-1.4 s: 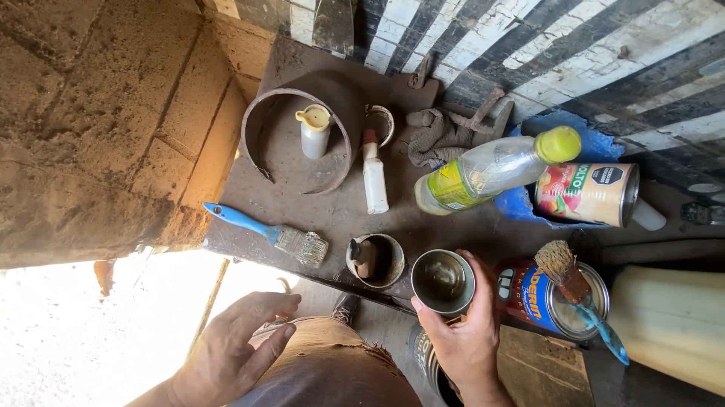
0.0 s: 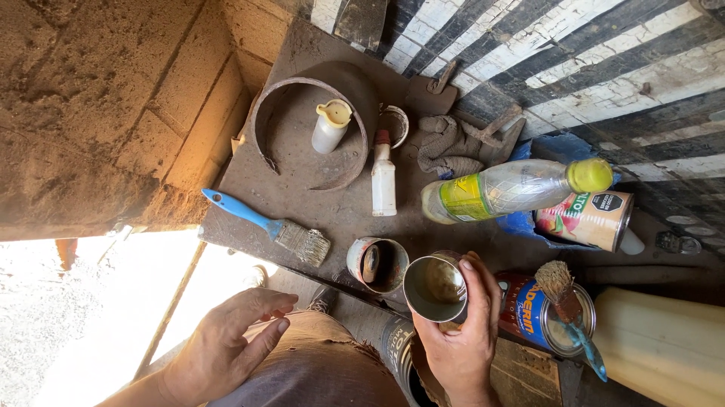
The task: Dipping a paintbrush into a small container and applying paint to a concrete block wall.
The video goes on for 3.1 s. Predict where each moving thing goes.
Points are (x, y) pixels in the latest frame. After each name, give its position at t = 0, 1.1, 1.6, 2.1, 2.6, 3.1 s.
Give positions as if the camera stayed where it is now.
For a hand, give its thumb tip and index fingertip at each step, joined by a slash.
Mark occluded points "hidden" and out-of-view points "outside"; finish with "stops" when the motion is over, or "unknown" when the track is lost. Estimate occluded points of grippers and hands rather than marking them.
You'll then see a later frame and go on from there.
small open tin can with liquid: (436, 288) (449, 295) (451, 298) (447, 295) (441, 292) (449, 297)
right hand: (415, 290)/(467, 264) (415, 307)/(483, 271) (416, 311)/(484, 273) (416, 310)/(480, 274) (413, 304)/(473, 271) (414, 312)/(475, 272)

